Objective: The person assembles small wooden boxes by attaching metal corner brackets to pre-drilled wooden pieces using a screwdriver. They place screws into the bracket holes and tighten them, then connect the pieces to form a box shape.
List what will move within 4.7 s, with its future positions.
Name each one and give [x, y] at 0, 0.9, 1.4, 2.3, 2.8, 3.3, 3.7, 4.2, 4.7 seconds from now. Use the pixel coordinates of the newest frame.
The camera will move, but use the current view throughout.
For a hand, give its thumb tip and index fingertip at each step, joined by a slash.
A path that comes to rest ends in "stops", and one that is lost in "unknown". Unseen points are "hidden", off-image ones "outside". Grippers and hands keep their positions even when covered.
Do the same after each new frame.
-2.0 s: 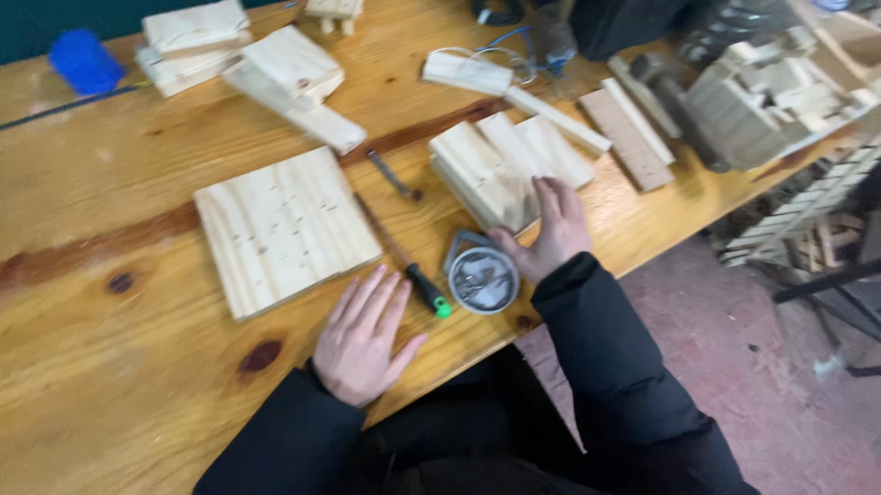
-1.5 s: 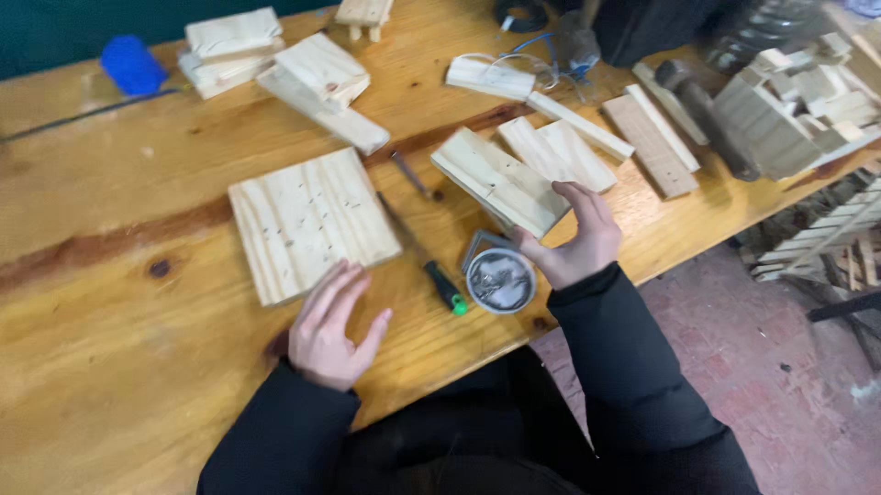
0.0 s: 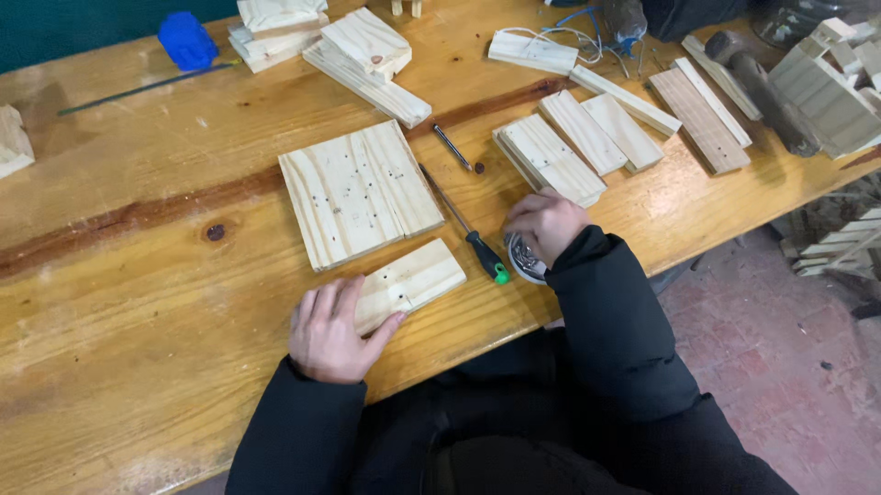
small pre-drilled wooden board: [399, 289] [410, 279] [412, 281] [411, 274] [403, 276] [399, 307] [404, 305] [407, 295] [394, 287]
metal corner bracket: hidden hidden [504, 223] [508, 211] [482, 201] [426, 280] [424, 301] [421, 300] [403, 303]
left hand: [403, 315]/[363, 278] [406, 315]/[376, 272] [408, 319]/[374, 272] [402, 314]/[377, 270] [406, 320]/[372, 273] [397, 349]/[386, 295] [420, 342]/[377, 286] [420, 345]/[386, 292] [396, 319]/[382, 283]
right hand: [519, 229]/[512, 232] [498, 243]/[503, 236] [513, 225]/[514, 218] [526, 197]/[523, 198] [490, 200]/[492, 195] [432, 294]/[432, 264] [428, 318]/[424, 287] [425, 317]/[429, 311] [414, 305]/[416, 312]

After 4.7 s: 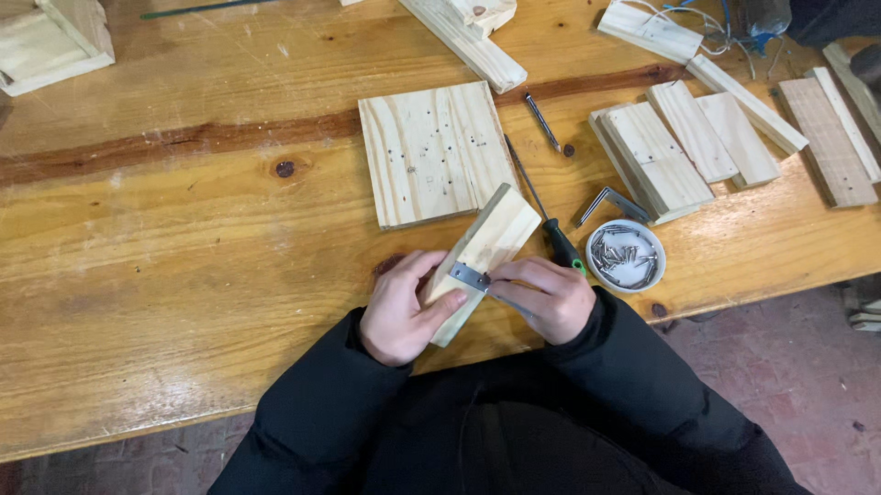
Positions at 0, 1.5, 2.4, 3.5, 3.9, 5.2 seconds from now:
small pre-drilled wooden board: [476, 263] [441, 260] [441, 262] [433, 257] [477, 224] [490, 232]
metal corner bracket: [478, 281] [467, 265] [466, 267] [461, 263] [500, 234] [494, 241]
left hand: [466, 295]/[455, 254] [449, 270]/[438, 233] [449, 269]/[440, 238] [444, 271]/[431, 234] [484, 233]/[473, 206] [494, 244]/[489, 214]
right hand: [491, 285]/[489, 292] [472, 271]/[471, 258] [470, 273]/[472, 261] [491, 270]/[489, 248] [612, 244]/[610, 249] [511, 238]/[511, 225]

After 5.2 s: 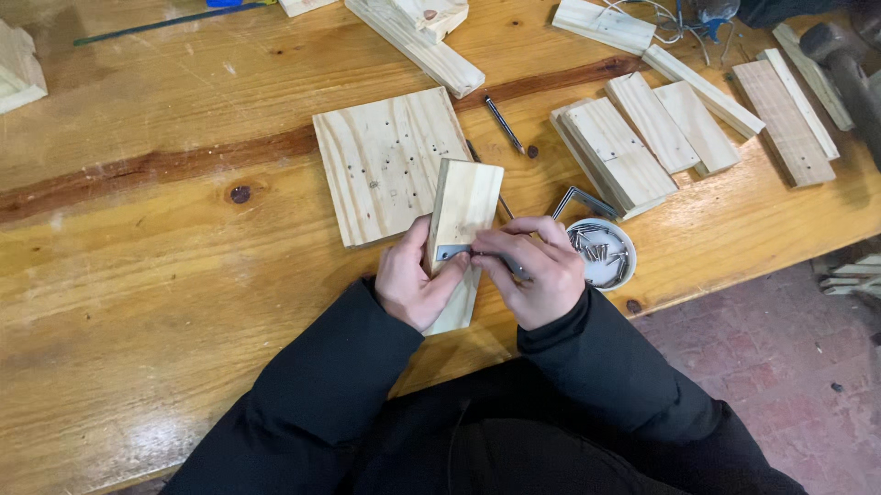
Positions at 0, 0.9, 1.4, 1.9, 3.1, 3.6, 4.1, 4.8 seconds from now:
small pre-drilled wooden board: [460, 243] [461, 244] [457, 241] [418, 233] [396, 227] [394, 225] [395, 226] [379, 227]
metal corner bracket: [464, 252] [464, 252] [465, 250] [445, 242] [421, 240] [419, 238] [419, 238] [407, 234]
black and green screwdriver: [505, 209] [505, 209] [505, 209] [505, 209] [525, 268] stops
small silver screw: [471, 249] [471, 250] [473, 251] [435, 241] [411, 238] [411, 236] [410, 236] [397, 233]
left hand: [465, 256]/[457, 224] [468, 254]/[460, 222] [463, 252]/[457, 217] [419, 247]/[412, 215] [400, 241]/[382, 210] [399, 241]/[377, 207] [398, 239]/[380, 206] [387, 242]/[368, 205]
right hand: [480, 248]/[478, 237] [479, 245]/[483, 240] [484, 249]/[478, 241] [553, 223]/[562, 215] [575, 269]/[558, 269] [570, 273]/[549, 273] [573, 275]/[549, 276] [550, 286]/[563, 254]

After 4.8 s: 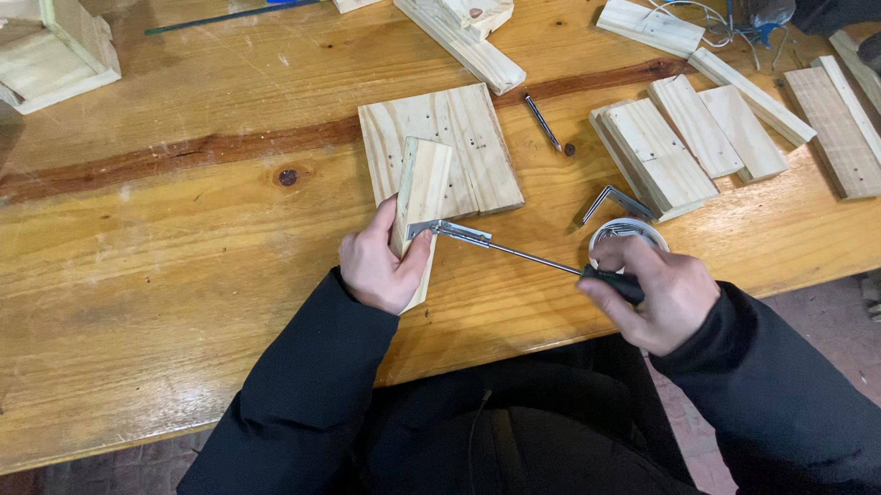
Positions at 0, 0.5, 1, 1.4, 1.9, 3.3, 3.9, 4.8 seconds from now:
black and green screwdriver: [557, 265] [553, 262] [553, 257] [560, 246] [564, 242] [550, 250] stops
right hand: [585, 288]/[600, 257] [579, 270]/[581, 268] [569, 271]/[584, 257] [581, 270]/[594, 246] [586, 264]/[600, 244] [581, 258]/[590, 260] [570, 267]/[575, 257] [563, 267]/[549, 252]

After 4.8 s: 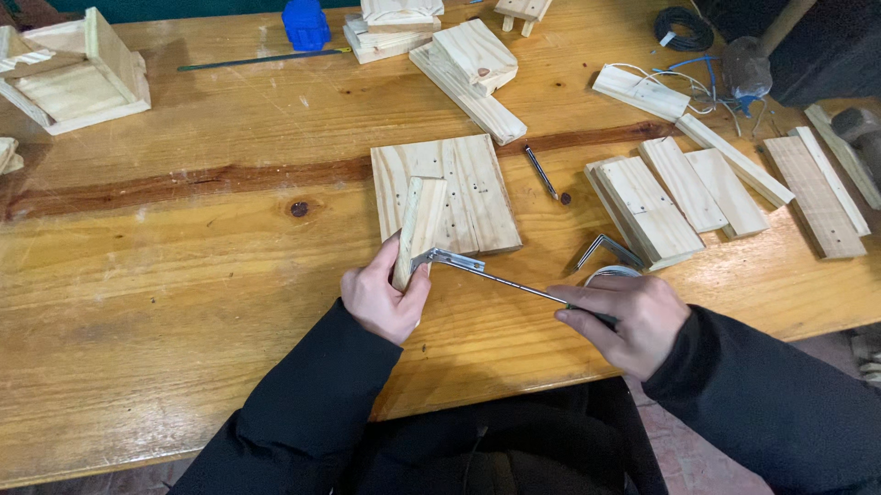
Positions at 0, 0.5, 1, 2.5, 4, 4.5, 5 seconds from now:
small pre-drilled wooden board: [418, 246] [406, 245] [424, 255] [495, 263] stops
metal corner bracket: [443, 257] [430, 249] [447, 260] [517, 271] [518, 275] [497, 278] [492, 276]
black and green screwdriver: [544, 294] [596, 239] [543, 261] stops
small silver screw: [434, 256] [420, 248] [437, 259] [506, 269] [506, 273] hidden hidden
small silver screw: hidden hidden hidden hidden [620, 280] [493, 282] [488, 280]
left hand: [420, 269]/[414, 233] [413, 255]/[399, 224] [428, 266]/[420, 230] [495, 272]/[498, 237] [495, 277]/[480, 233] [496, 291]/[488, 234] [490, 290]/[483, 235]
right hand: [560, 307]/[547, 293] [619, 274]/[610, 250] [545, 287]/[552, 270] [664, 254]/[654, 270] [628, 279]/[628, 279] [507, 280]/[503, 287] [507, 279]/[500, 287]

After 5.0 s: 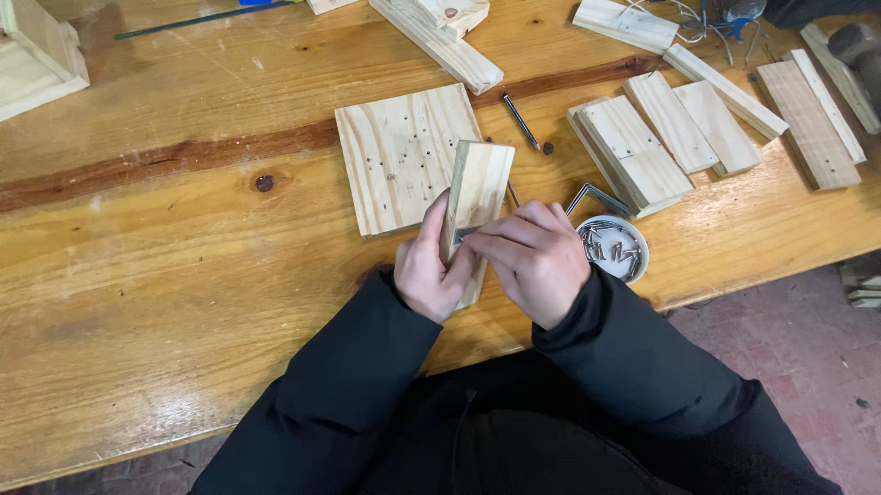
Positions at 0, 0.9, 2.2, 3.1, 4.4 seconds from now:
small pre-drilled wooden board: [475, 220] [440, 207] [409, 202] stops
metal corner bracket: [468, 234] [462, 235] [432, 236] stops
black and green screwdriver: [515, 198] [531, 225] [527, 259] stops
small silver screw: [461, 239] [438, 235] [411, 227] stops
left hand: [467, 249]/[454, 191] [437, 242]/[424, 192] [410, 231]/[399, 190] [417, 230]/[412, 206] [414, 238]/[407, 207]
right hand: [481, 236]/[474, 245] [531, 255]/[541, 233] [558, 280]/[554, 258] [557, 275]/[574, 260] [558, 275]/[577, 272]

